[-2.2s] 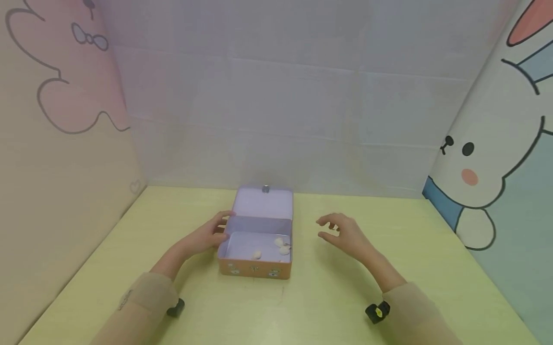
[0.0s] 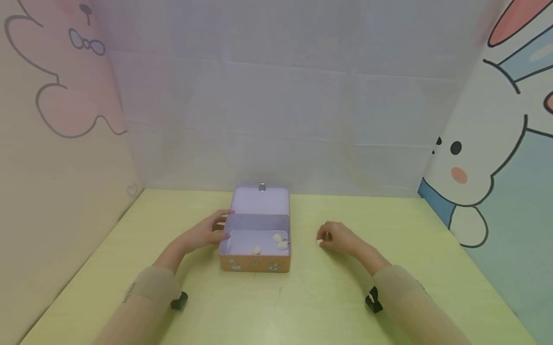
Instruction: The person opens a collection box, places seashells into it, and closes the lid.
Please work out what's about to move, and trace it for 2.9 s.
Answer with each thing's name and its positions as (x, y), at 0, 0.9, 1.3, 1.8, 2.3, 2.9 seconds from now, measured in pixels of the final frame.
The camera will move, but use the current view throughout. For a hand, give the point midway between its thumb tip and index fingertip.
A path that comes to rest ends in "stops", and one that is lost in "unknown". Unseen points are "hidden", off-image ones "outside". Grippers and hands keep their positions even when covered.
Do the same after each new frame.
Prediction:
small white seashell: (320, 242) (317, 241) (312, 236) (302, 232) (287, 235) hidden
right hand: (318, 243) (316, 243) (310, 238) (300, 234) (285, 236) (278, 236)

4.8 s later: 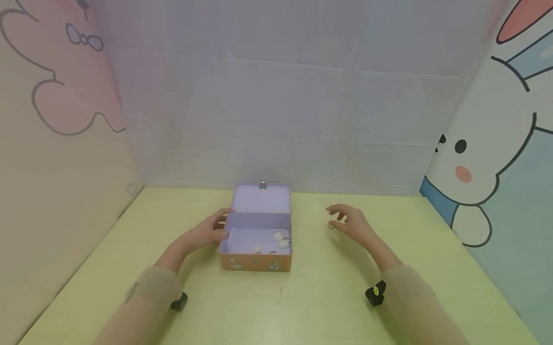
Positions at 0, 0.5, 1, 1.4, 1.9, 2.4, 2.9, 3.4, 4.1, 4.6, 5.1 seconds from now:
small white seashell: (331, 226) (331, 226) (331, 225) (332, 225) (332, 227) (332, 229) (331, 226) (326, 222) (313, 223) (298, 229) (281, 236)
right hand: (327, 215) (330, 218) (329, 223) (329, 225) (330, 227) (331, 228) (331, 225) (326, 222) (313, 223) (297, 229) (282, 237)

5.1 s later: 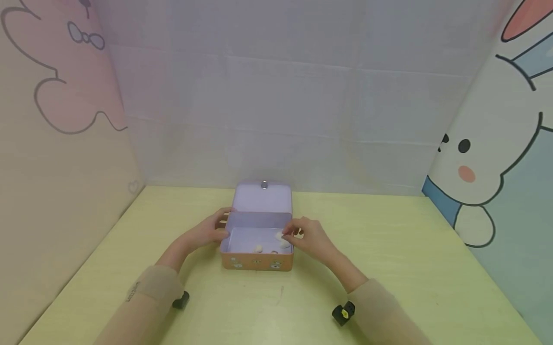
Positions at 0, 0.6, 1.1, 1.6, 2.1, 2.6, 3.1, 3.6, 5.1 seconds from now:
left hand: (232, 222) (232, 222) (233, 220) (233, 221) (233, 219) (232, 204) (235, 192) (233, 188) (231, 180)
right hand: (283, 236) (284, 231) (290, 224) stops

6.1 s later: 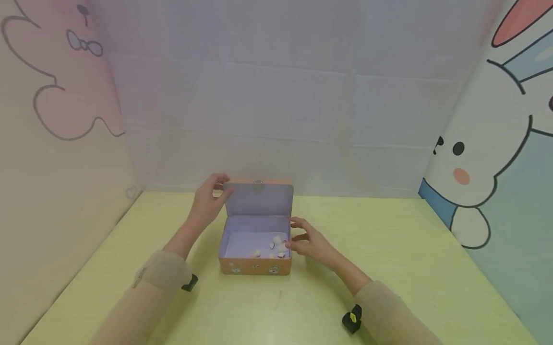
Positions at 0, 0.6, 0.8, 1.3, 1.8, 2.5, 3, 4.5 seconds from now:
left hand: (230, 184) (228, 196) (228, 200) (229, 209) (239, 212) (245, 216) (247, 221) (248, 245)
right hand: (286, 230) (296, 205) (291, 204) (288, 209) (288, 211) (288, 217) (288, 221) (285, 245)

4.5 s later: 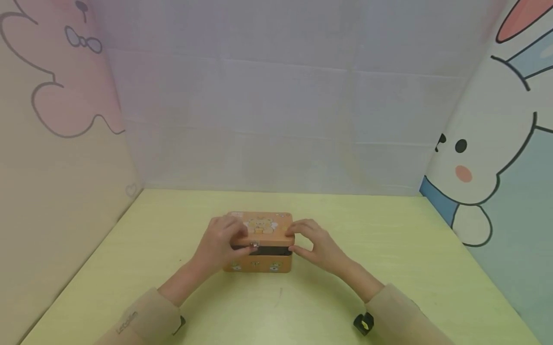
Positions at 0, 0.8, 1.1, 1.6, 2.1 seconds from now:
left hand: (249, 243) (250, 254) stops
right hand: (286, 242) (286, 254) stops

